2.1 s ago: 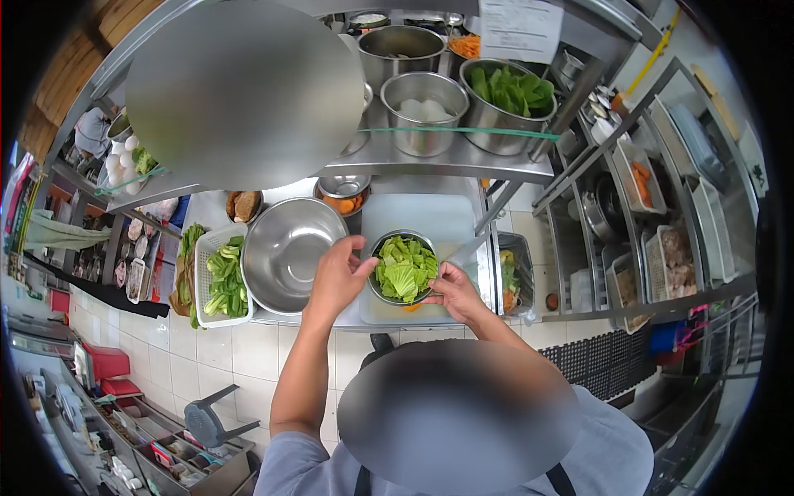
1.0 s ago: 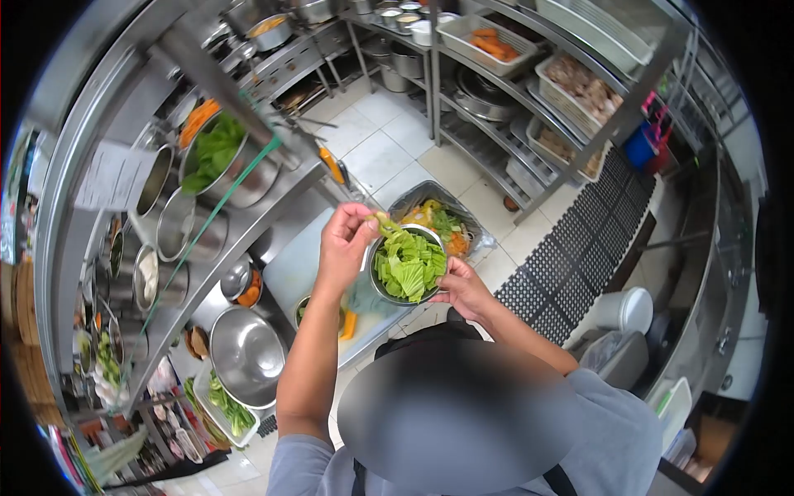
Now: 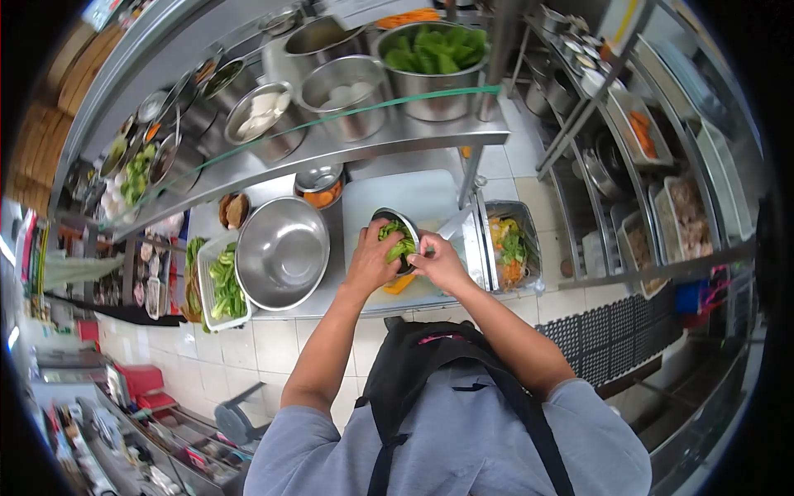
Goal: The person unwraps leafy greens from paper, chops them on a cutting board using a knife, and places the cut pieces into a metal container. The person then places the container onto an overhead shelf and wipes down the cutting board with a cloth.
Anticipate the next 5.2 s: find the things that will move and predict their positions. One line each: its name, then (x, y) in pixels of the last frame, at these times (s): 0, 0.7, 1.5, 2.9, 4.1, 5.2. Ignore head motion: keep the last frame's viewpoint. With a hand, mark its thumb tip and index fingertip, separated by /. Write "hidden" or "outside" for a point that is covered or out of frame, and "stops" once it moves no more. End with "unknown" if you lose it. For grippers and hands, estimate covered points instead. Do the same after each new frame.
small steel bowl: (396, 239) (377, 242) (412, 233) (401, 230) (427, 197) (427, 197)
chopped leafy greens: (396, 241) (381, 252) (398, 250) (385, 264) (379, 256) (380, 258)
left hand: (397, 258)/(403, 236) (395, 265)/(387, 244) (381, 265)/(388, 248) (383, 250)/(382, 239) (369, 273)/(374, 258) (371, 260)/(377, 245)
right hand: (409, 259)/(422, 257) (393, 265)/(402, 262) (429, 249)/(443, 252) (417, 245)/(431, 246) (379, 234)/(377, 231) (389, 271)/(387, 257)

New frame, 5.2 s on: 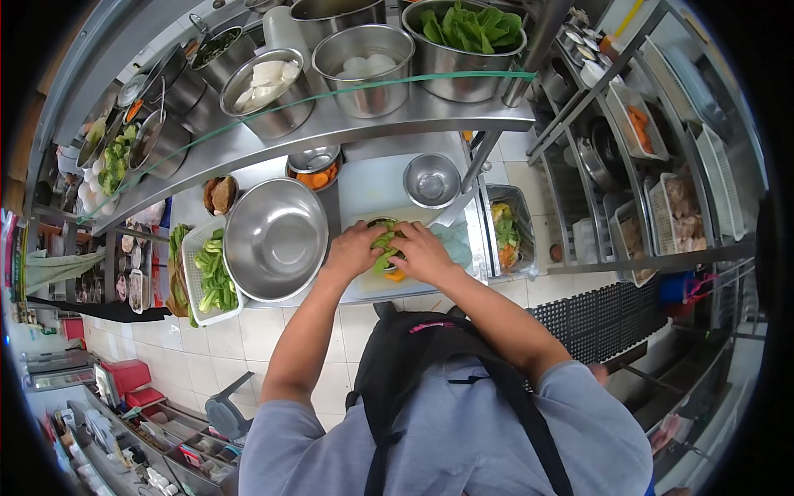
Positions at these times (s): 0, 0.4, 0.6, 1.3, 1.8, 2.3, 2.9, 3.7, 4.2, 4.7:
left hand: (375, 246)/(381, 230) (351, 243)/(353, 233) (348, 244)/(351, 234) (363, 243)/(359, 235) (359, 243)/(360, 236) (369, 251)/(369, 236) (382, 245)/(371, 226) (371, 247)/(369, 240) (376, 246)/(379, 236) (370, 238)/(370, 233)
right hand: (395, 258)/(393, 243) (404, 263)/(404, 255) (399, 260)/(399, 250) (392, 247)/(389, 238) (396, 235)/(396, 231) (419, 228)/(415, 224) (540, 225)/(546, 210) (398, 238)/(400, 236) (540, 227)/(546, 214) (445, 262)/(452, 254)

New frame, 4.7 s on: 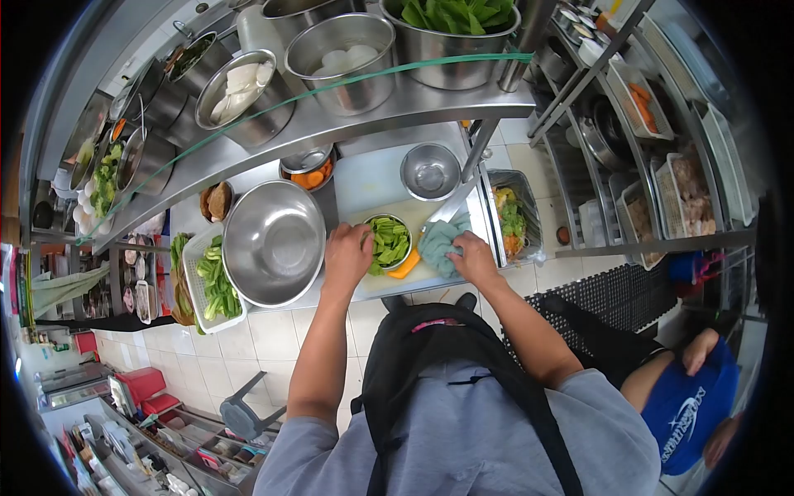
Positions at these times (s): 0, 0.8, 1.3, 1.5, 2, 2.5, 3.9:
left hand: (368, 237)/(368, 232) (362, 228)/(365, 223) (365, 268)/(355, 249) (368, 258)/(358, 247) (366, 240)/(359, 241) (358, 233)/(353, 229) (373, 255)/(368, 251)
right hand: (449, 257)/(455, 248) (427, 243)/(433, 227) (402, 245)/(400, 238) (403, 248)/(402, 246) (384, 258)/(380, 240) (394, 217)/(396, 213) (391, 261)/(388, 253)

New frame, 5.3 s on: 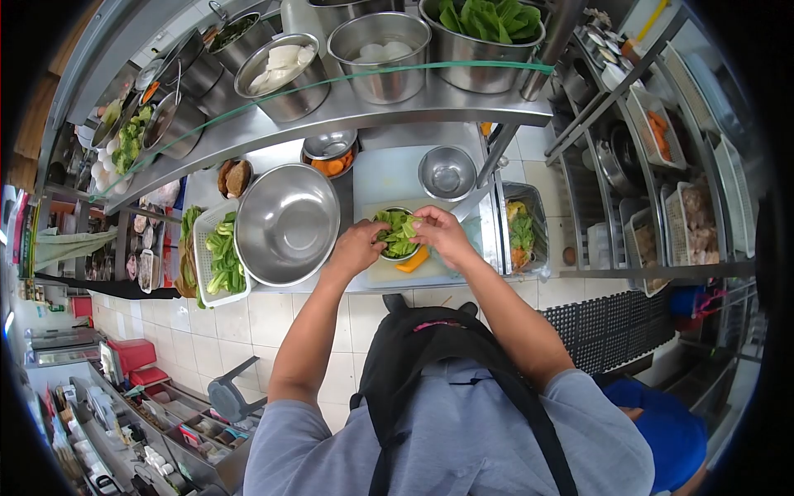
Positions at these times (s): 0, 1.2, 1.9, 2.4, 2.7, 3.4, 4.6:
cylindrical steel container: (396, 234) (396, 234) (396, 234) (396, 234) (396, 234) (396, 234) (236, 207)
chopped leafy greens: (396, 232) (397, 231) (402, 232) (400, 230) (395, 233) (392, 231) (235, 203)
left hand: (382, 245)/(387, 226) (375, 232)/(376, 220) (390, 242)/(406, 232) (396, 243)/(403, 222) (378, 237)/(385, 221) (377, 263)/(379, 251) (232, 271)/(221, 259)
right hand: (414, 223)/(411, 217) (419, 215)/(416, 210) (527, 232)/(527, 218) (422, 233)/(422, 229) (416, 228)/(416, 224) (467, 202)/(471, 203) (462, 266)/(473, 255)

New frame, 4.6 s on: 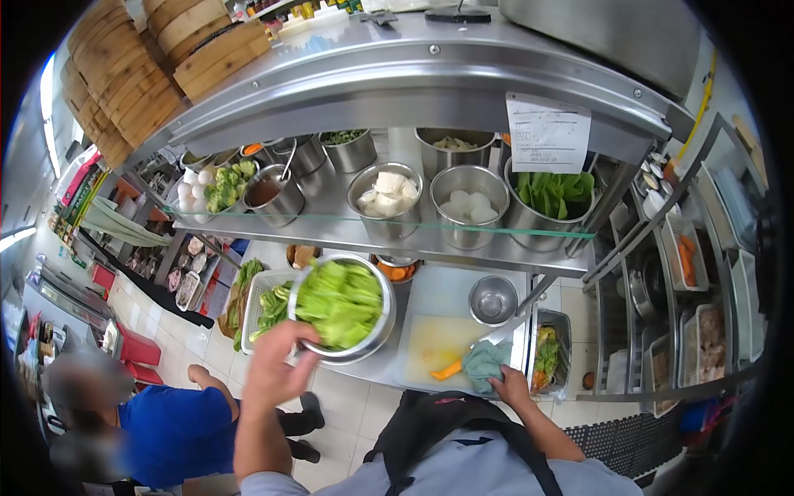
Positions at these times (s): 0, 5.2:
cylindrical steel container: (342, 308) (348, 177)
chopped leafy greens: (339, 303) (348, 168)
left hand: (319, 349)/(316, 339) (373, 129)/(369, 112)

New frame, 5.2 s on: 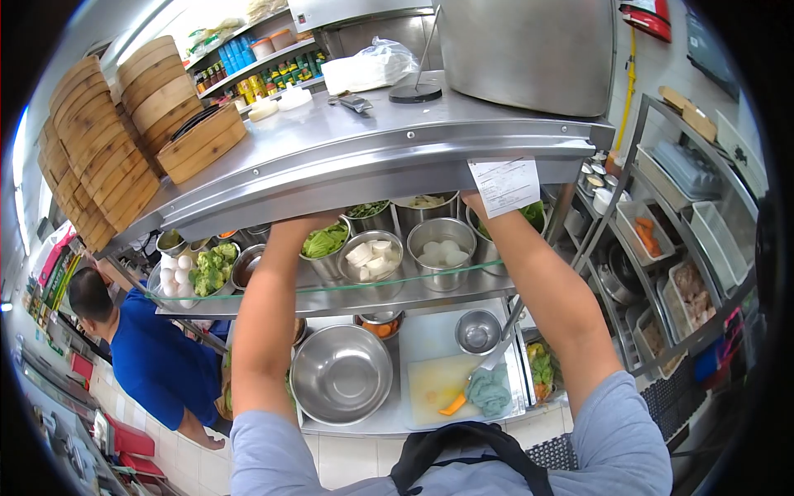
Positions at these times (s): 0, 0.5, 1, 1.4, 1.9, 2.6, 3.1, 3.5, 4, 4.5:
cylindrical steel container: (325, 248) (320, 236) (317, 237) (312, 221) stops
chopped leafy greens: (324, 239) (321, 223) (316, 216) (309, 213) stops
left hand: (348, 201)/(341, 185) (312, 224)/(311, 217) (329, 222)/(323, 214) (369, 201)/(357, 181) (404, 208)/(373, 182) (432, 409)/(430, 405) (434, 394)/(433, 393) (495, 394)/(497, 384) (463, 432)/(463, 427) (319, 418)/(318, 414)

